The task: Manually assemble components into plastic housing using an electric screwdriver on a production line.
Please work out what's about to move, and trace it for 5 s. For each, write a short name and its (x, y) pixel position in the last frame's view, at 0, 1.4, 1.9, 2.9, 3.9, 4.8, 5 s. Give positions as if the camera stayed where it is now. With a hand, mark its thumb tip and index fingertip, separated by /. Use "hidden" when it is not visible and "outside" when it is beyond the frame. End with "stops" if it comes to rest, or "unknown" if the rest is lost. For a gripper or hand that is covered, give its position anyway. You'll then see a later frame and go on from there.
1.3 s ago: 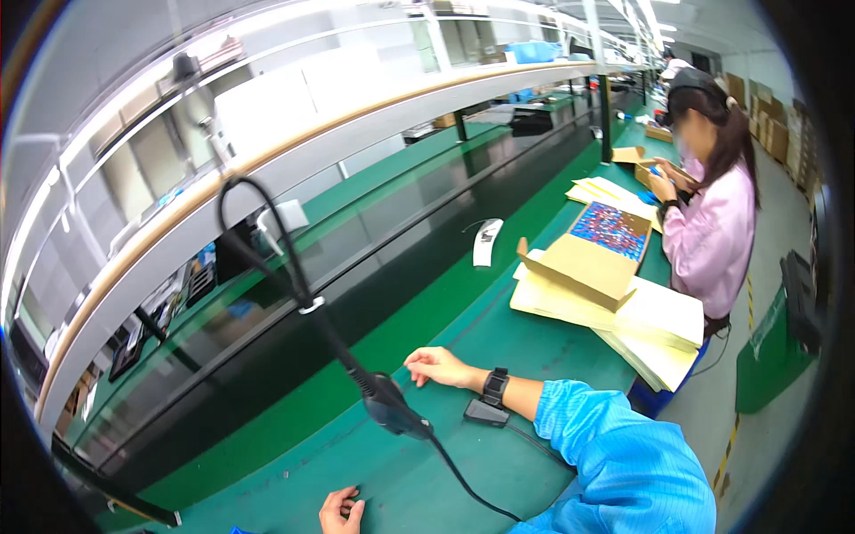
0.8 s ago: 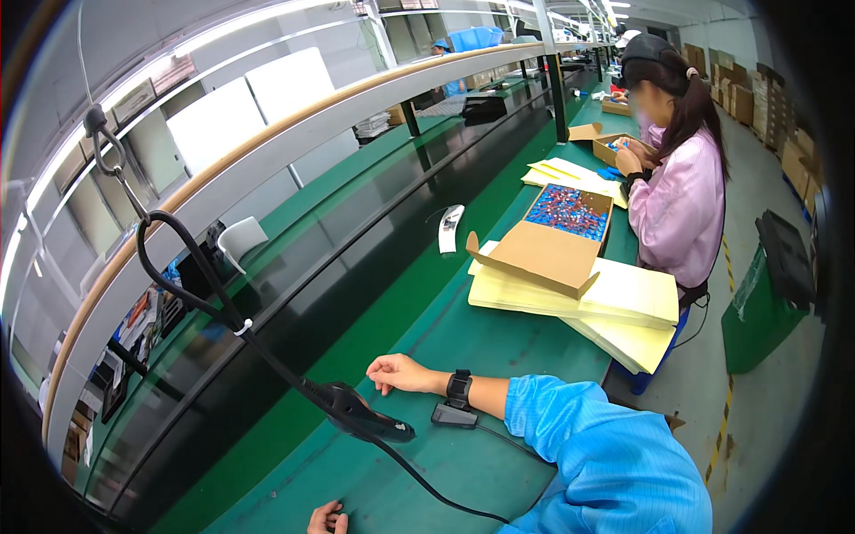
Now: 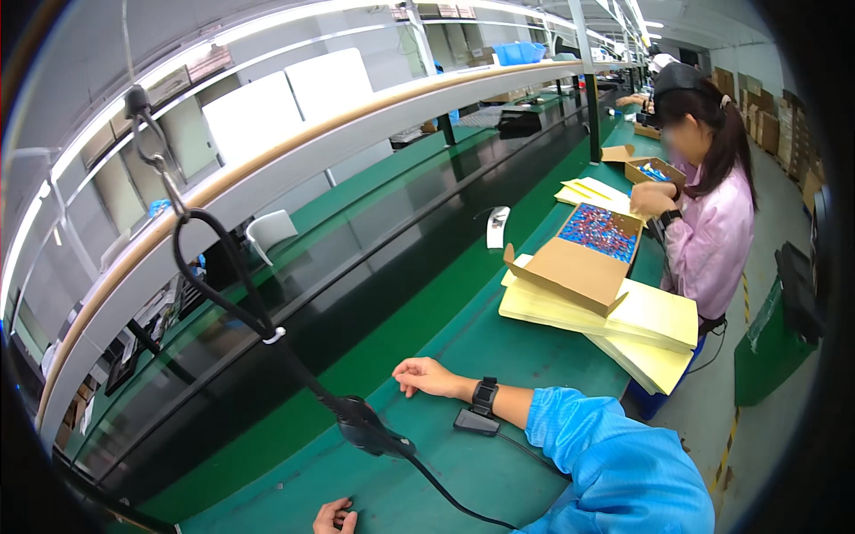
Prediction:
left hand: (353, 515)/(345, 502) outside outside outside outside stops
right hand: (398, 377)/(394, 379) (409, 358)/(407, 356) (410, 360)/(408, 359) (413, 362)/(410, 362) (418, 364)/(414, 364) unknown

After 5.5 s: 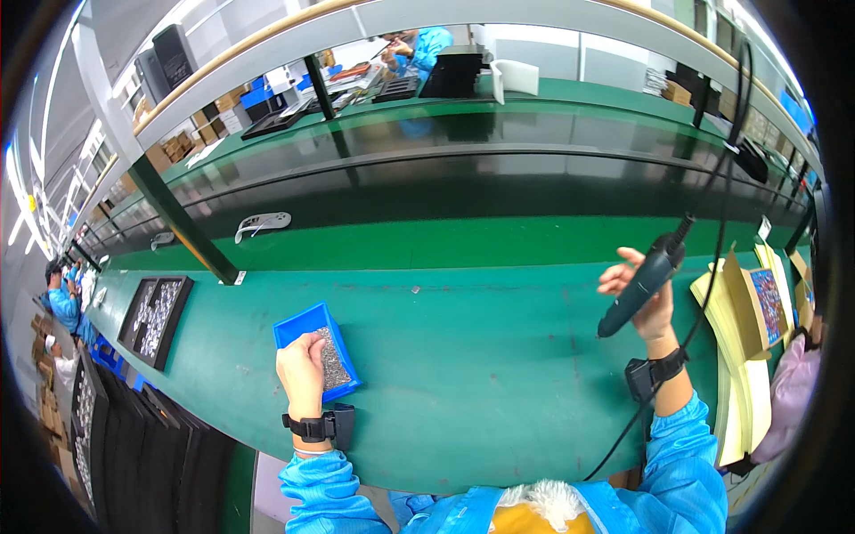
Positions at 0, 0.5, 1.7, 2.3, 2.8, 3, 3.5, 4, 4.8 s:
black electric screwdriver: (644, 284) (649, 327) (639, 338) (629, 329) (638, 309) (647, 304) (655, 317) (654, 312) (674, 329)
white curved housing with circuit board: (263, 222) (263, 222) (263, 222) (263, 222) (263, 222) (263, 222) (350, 216) (415, 220) (529, 417)
left hand: (319, 342)/(316, 342) (316, 341)/(317, 332) (548, 413)/(541, 410) (539, 408)/(539, 392) (387, 291)/(381, 288) (334, 204)/(328, 200) (342, 199)/(335, 194) (413, 209)/(408, 204) (538, 408)/(530, 402)
right hand: (668, 272)/(622, 248) (604, 362)/(612, 312) (593, 386)/(578, 335) (589, 371)/(579, 315) (600, 347)/(599, 306) (609, 345)/(607, 301) (616, 358)/(615, 320) (612, 352)/(613, 314) (669, 317)/(634, 296)

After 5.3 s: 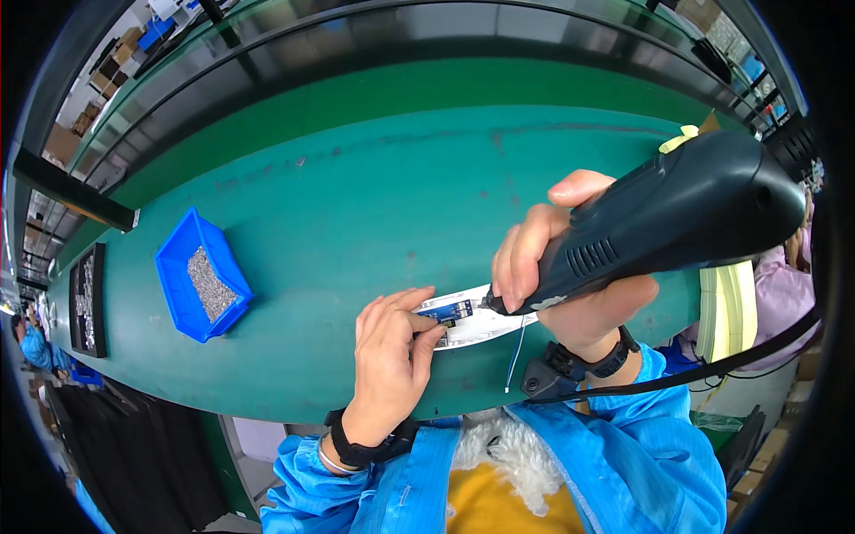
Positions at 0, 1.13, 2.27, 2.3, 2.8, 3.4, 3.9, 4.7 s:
black electric screwdriver: (648, 224) (593, 219) (584, 244) (583, 244) (581, 259) (624, 224) (590, 296) (510, 298)
white curved housing with circuit board: (461, 318) (452, 322) (452, 321) (452, 321) (451, 320) (457, 323) (445, 314) (437, 326)
left hand: (438, 330)/(427, 327) (442, 333)/(433, 331) (445, 331)/(438, 331) (446, 331)/(439, 331) (444, 330)/(437, 330) (431, 329)/(429, 322) (453, 345)/(443, 340) (439, 356)/(422, 301)
right hand: (669, 296)/(541, 170) (606, 307)/(490, 176) (611, 374)/(511, 206) (611, 374)/(512, 208) (618, 369)/(517, 214) (665, 292)/(528, 166) (668, 399)/(501, 242) (574, 408)/(423, 256)

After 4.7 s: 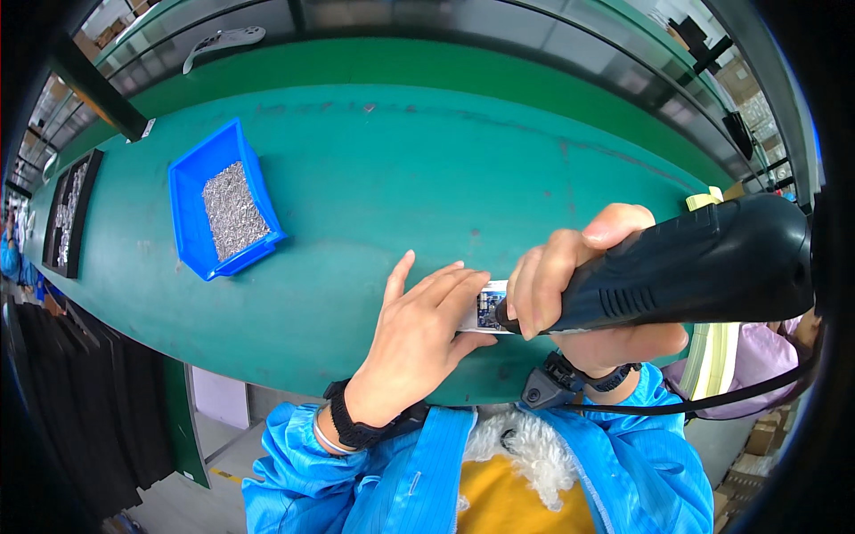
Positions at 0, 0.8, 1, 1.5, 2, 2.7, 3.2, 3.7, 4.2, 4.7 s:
black electric screwdriver: (668, 271) (661, 309) (650, 326) (638, 339) (643, 338) (700, 242) (699, 231) (685, 241) (736, 235) (720, 219)
white curved housing with circuit board: (489, 307) (487, 307) (486, 308) (491, 307) (502, 305) (518, 302) (532, 293) (530, 287) (538, 241) (312, 34)
right hand: (690, 364)/(593, 223) (654, 404)/(584, 247) (627, 423)/(572, 272) (622, 430)/(577, 277) (618, 429)/(575, 280) (736, 291)/(661, 182) (720, 289)/(643, 187) (710, 300)/(641, 201) (747, 280)/(695, 173) (720, 246)/(680, 182)

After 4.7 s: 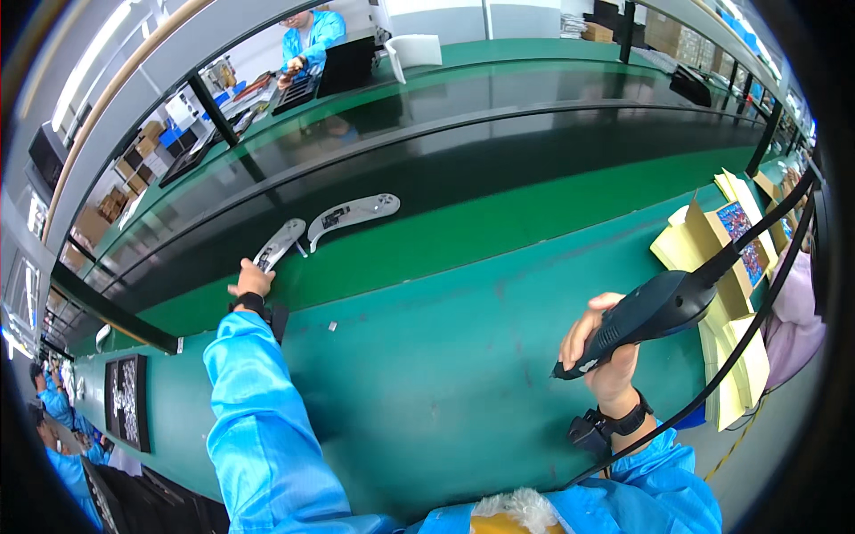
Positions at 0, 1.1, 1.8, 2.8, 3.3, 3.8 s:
black electric screwdriver: (641, 318) (646, 347) (636, 396) (610, 393) (557, 376) (527, 374)
white curved housing with circuit board: (277, 246) (373, 256) stops
white curved housing with circuit board: (350, 212) (463, 419) (446, 422) stops
left hand: (275, 274)/(247, 262) (436, 456)/(428, 428) (491, 482)/(491, 485) (251, 439)/(238, 429) (275, 422)/(268, 419) (256, 415)/(252, 410)
right hand: (635, 360)/(592, 297) (697, 337)/(620, 310) (694, 387)/(616, 349) (636, 435)/(542, 375) (561, 408)/(512, 351) (503, 403)/(495, 319)

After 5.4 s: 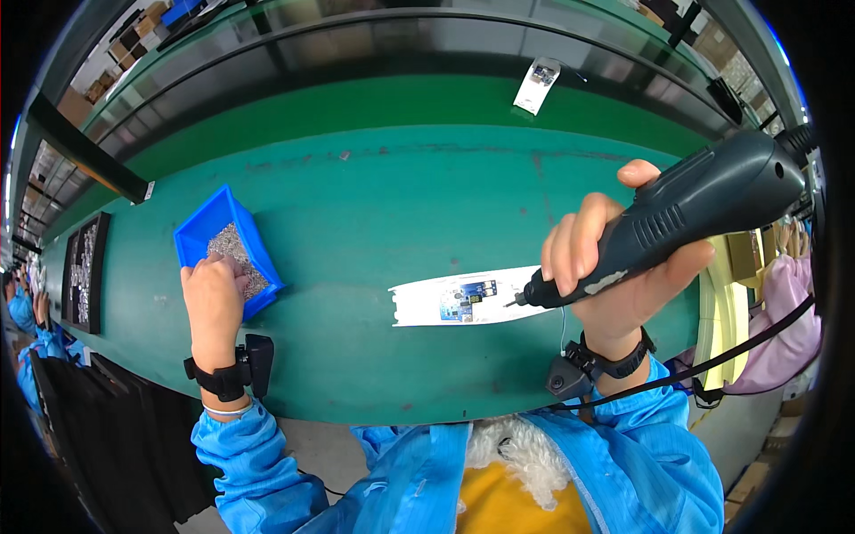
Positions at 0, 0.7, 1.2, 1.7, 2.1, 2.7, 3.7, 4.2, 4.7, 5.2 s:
black electric screwdriver: (675, 214) (574, 169) (604, 162) (623, 168) (632, 178) (629, 183) (638, 194) (685, 202) (659, 224) (594, 232)
white curved housing with circuit board: (470, 299) (470, 299) (471, 303) (477, 305) (479, 306) (483, 304) (489, 302) (472, 294) (472, 294) (447, 303)
left hand: (239, 280)/(235, 280) (317, 267)/(310, 256) (466, 294)/(454, 286) (480, 296)/(465, 293) (482, 300)/(469, 294) (484, 303)/(472, 297) (485, 303)/(478, 299) (490, 317)/(471, 311) (469, 329)/(450, 264) (444, 333)/(443, 279)
right hand: (724, 260)/(621, 160) (621, 212)/(512, 138) (634, 207)/(526, 142) (638, 222)/(531, 151) (629, 235)/(527, 157) (615, 246)/(529, 172) (634, 258)/(537, 168) (715, 272)/(552, 161) (668, 324)/(515, 184) (592, 316)/(473, 200)

